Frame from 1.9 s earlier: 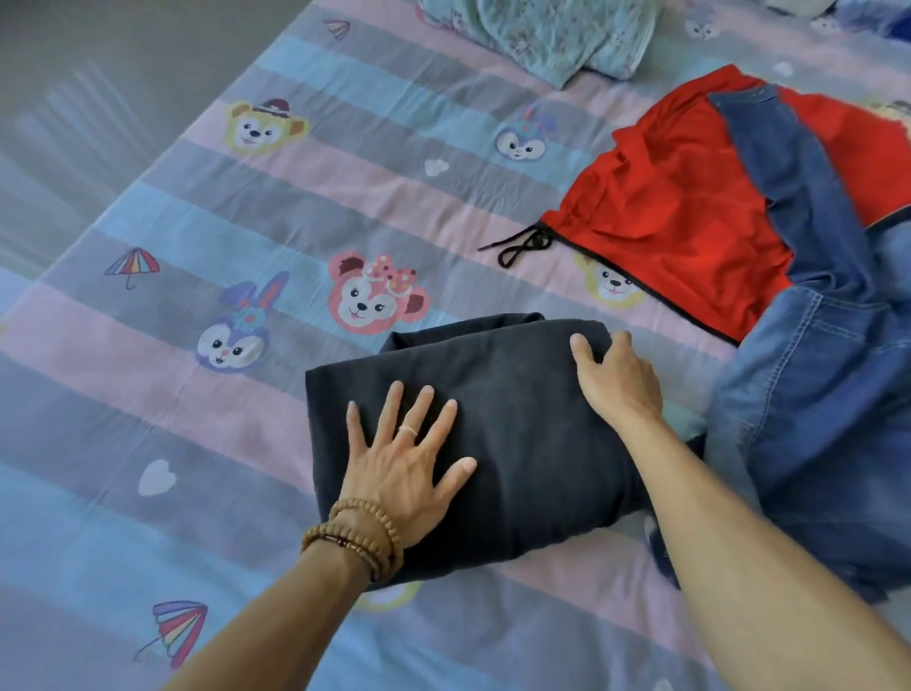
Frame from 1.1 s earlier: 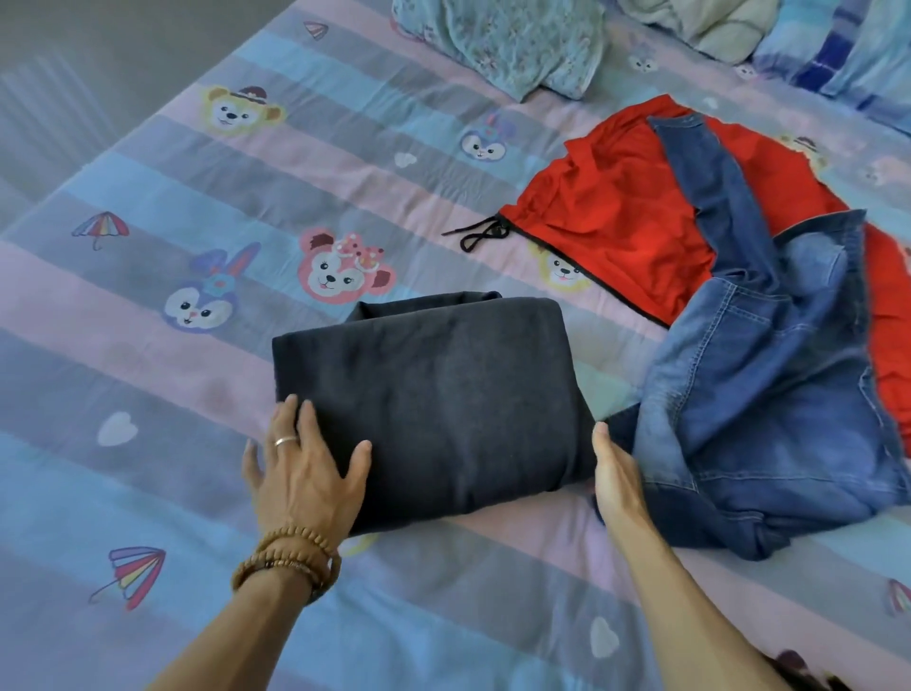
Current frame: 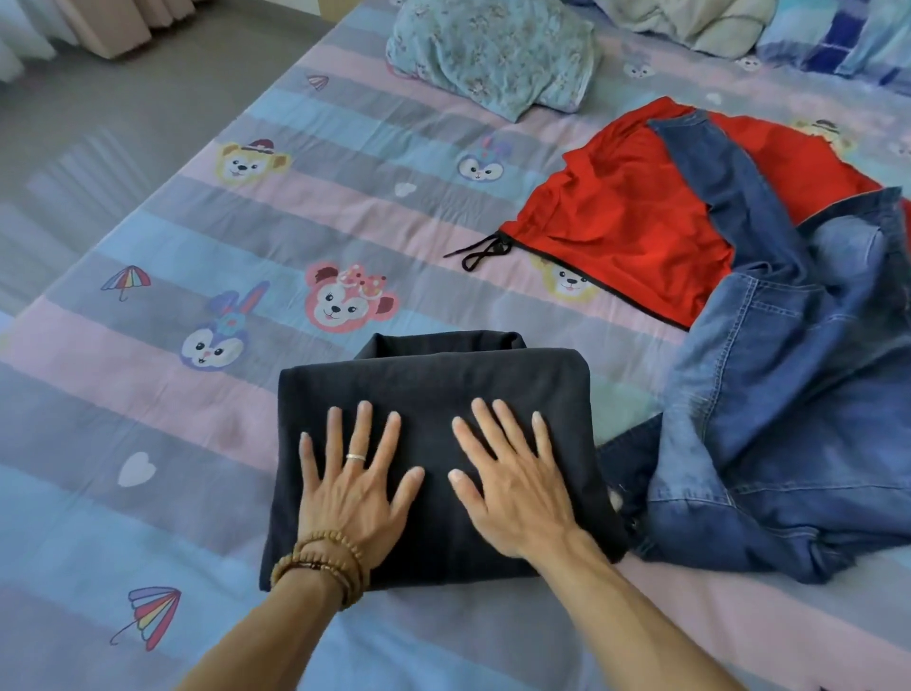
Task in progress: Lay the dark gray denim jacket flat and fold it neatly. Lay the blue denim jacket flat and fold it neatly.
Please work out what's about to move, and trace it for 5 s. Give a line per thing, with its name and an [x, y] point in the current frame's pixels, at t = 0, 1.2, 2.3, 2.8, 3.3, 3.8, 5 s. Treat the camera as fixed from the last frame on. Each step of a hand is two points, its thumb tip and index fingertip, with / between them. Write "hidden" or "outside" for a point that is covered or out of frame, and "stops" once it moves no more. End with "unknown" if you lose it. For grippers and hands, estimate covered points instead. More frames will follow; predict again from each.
dark gray denim jacket: [441, 459] outside outside outside stops
blue denim jacket: [783, 378] [783, 378] [783, 378] [783, 378] [749, 502] outside outside
left hand: [416, 464]/[392, 409] [567, 659]/[489, 642] outside [498, 619]/[548, 576] [578, 624]/[560, 503] unknown
right hand: [459, 462]/[463, 412] outside outside [694, 534]/[711, 485] outside unknown

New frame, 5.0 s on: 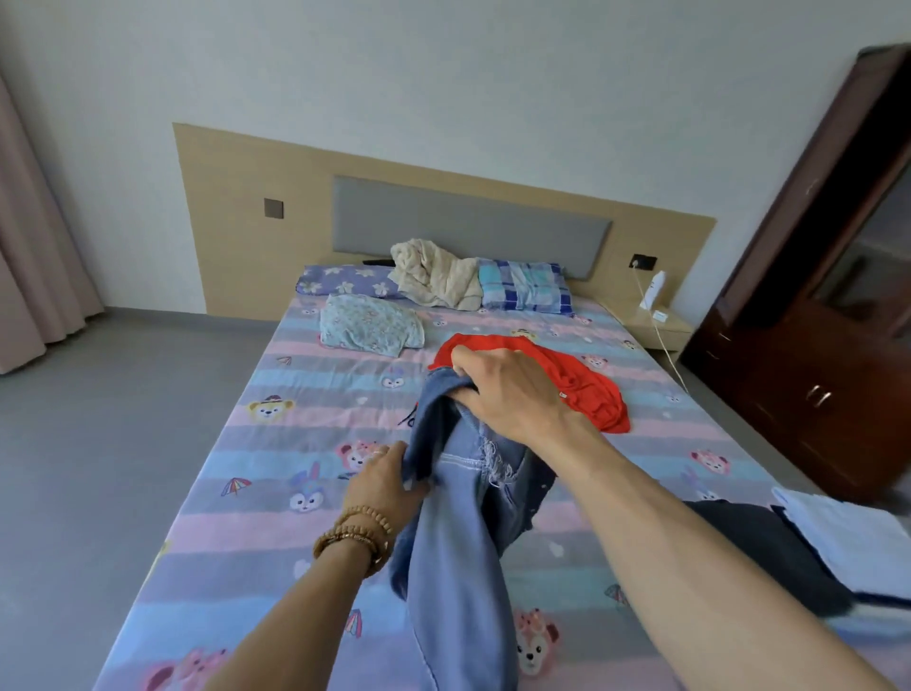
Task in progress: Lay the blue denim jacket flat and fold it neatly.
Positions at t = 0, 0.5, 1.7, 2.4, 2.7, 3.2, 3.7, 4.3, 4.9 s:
blue denim jacket: [467, 513] [470, 514] [478, 448] [528, 508] [477, 505] [439, 524] [427, 525] [390, 492] [421, 514]
left hand: [425, 475]/[407, 469] [438, 385]/[421, 402] [399, 390]/[407, 373] [436, 385]/[423, 413] [423, 405]/[405, 419] [392, 491]/[377, 489] [361, 531]/[352, 538] [281, 501]/[269, 510] [362, 488]/[360, 481]
right hand: [457, 384]/[467, 376] [533, 391]/[570, 384] [538, 392]/[539, 378] [598, 412]/[593, 405] [524, 426]/[526, 429] [435, 473]/[431, 469] [402, 466]/[393, 471] [323, 460]/[326, 454] [422, 469]/[422, 464]

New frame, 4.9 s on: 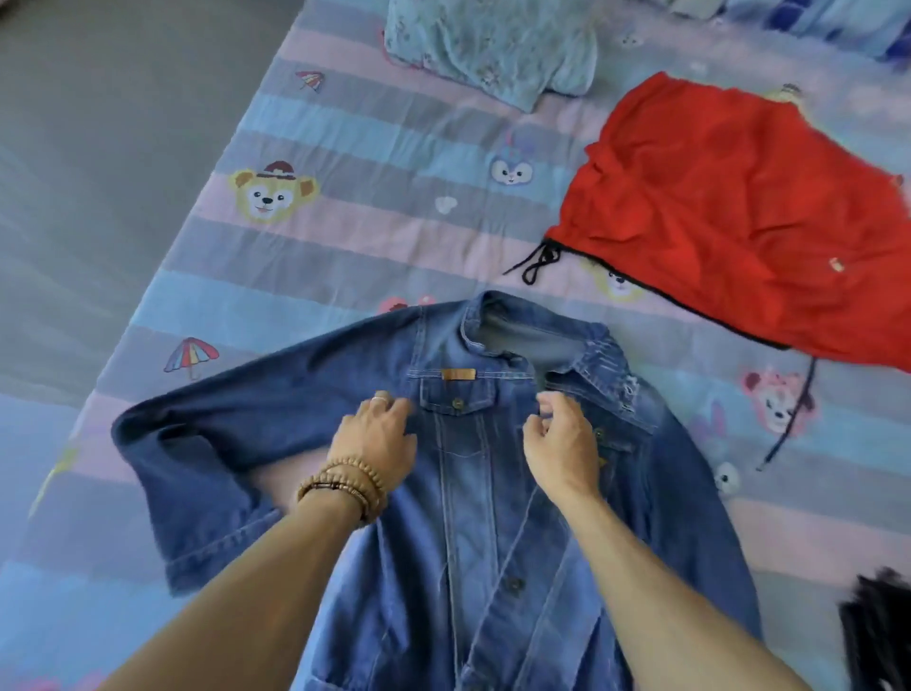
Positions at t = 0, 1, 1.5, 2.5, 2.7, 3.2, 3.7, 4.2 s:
blue denim jacket: [512, 513] [606, 482] [546, 457] [514, 472] [519, 478] [549, 523] [530, 514] [501, 514]
left hand: [408, 430]/[407, 404] [700, 386]/[703, 381] [466, 325]/[492, 320] [531, 550]/[496, 531] [516, 551]/[502, 566] [509, 651]/[502, 646] [362, 638]/[396, 595] [274, 613]/[301, 581]
right hand: [533, 418]/[535, 398] [786, 488]/[800, 482] [623, 354]/[591, 322] [600, 590]/[624, 543] outside/[607, 620] outside [449, 665]/[462, 613] outside/[459, 671]

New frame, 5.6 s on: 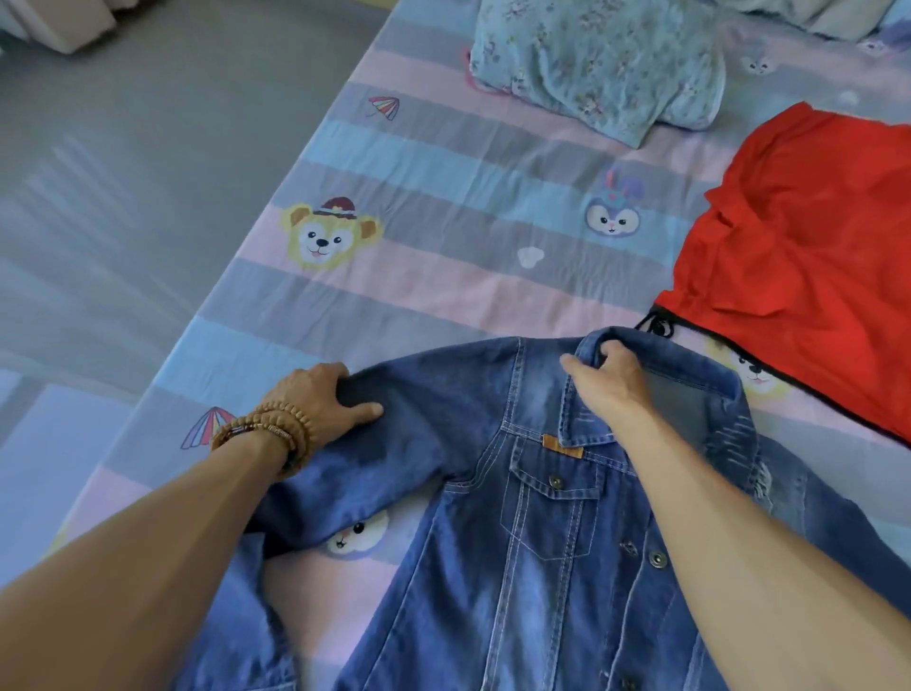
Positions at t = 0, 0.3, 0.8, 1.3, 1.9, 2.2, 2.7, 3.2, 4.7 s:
blue denim jacket: [598, 570] [603, 594] [623, 680] outside [612, 683] [596, 652] [579, 579] [586, 661] outside
left hand: [373, 402]/[343, 396] [312, 422]/[262, 437] [329, 463]/[331, 471] [490, 636]/[505, 546] [429, 486]/[454, 465] [451, 502]/[485, 419] [440, 503]/[452, 420] [441, 506]/[467, 431] outside
right hand: [570, 358]/[583, 365] [472, 430]/[482, 425] [379, 552]/[379, 538] outside outside [642, 538]/[662, 508] [494, 348]/[504, 355] outside/[659, 676] outside

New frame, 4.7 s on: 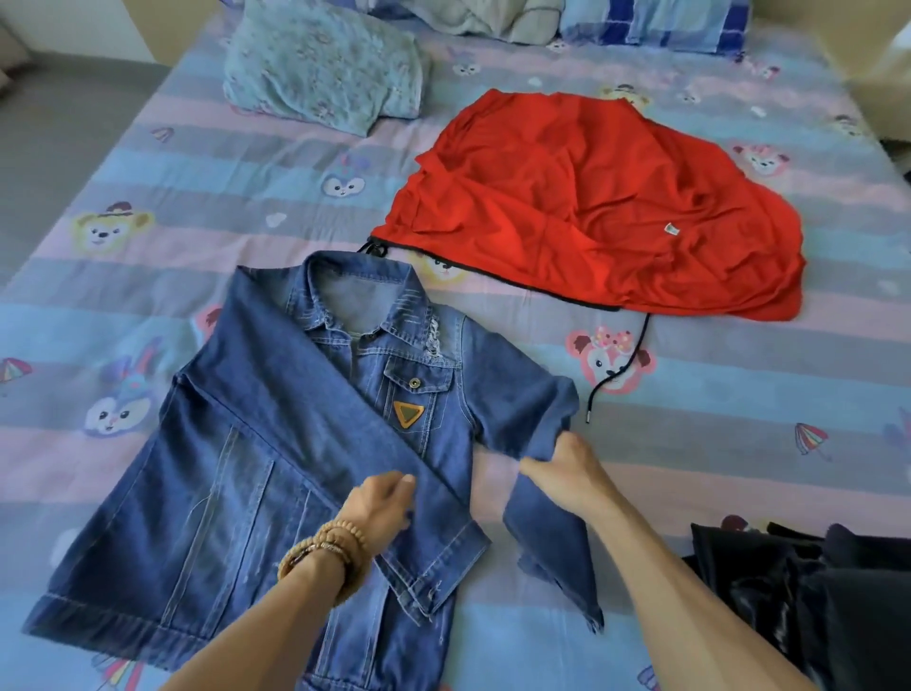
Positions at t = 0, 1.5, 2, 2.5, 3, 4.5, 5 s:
blue denim jacket: [299, 463] [300, 477] [320, 459] [305, 451] [308, 461] [356, 443] [351, 457]
left hand: [416, 480]/[414, 507] [360, 504]/[356, 448] [455, 455]/[468, 413] [365, 477]/[356, 463] [162, 508]/[111, 510] [312, 485]/[228, 436] [308, 483]/[226, 433]
right hand: [524, 463]/[538, 466] [426, 361]/[439, 345] [471, 343]/[472, 345] [382, 396]/[387, 390] [290, 420]/[295, 409] [268, 357]/[278, 312] [261, 395]/[270, 358]

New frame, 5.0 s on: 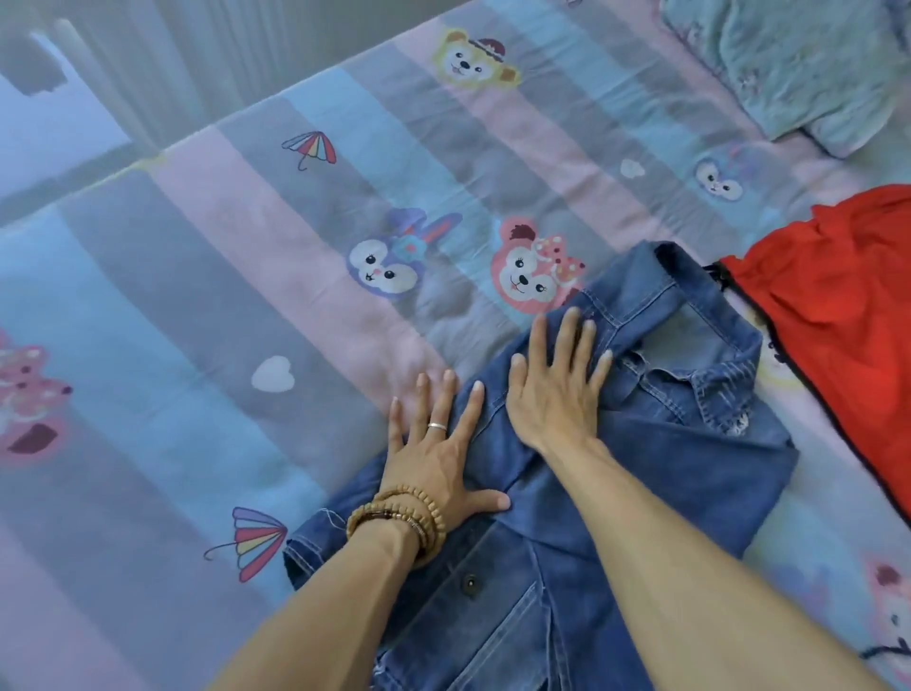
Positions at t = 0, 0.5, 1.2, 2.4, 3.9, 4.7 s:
blue denim jacket: [569, 499] [552, 545] [548, 480] [519, 458] [529, 486] [513, 525]
left hand: [511, 490]/[477, 376] [510, 662]/[513, 623] [474, 646]/[472, 584] [570, 547]/[571, 467] [390, 494]/[364, 500] [392, 599]/[362, 608]
right hand: [521, 355]/[546, 317] [628, 548]/[601, 510] [685, 441]/[663, 444] [607, 474]/[621, 429] [541, 623]/[575, 639] outside/[479, 629]

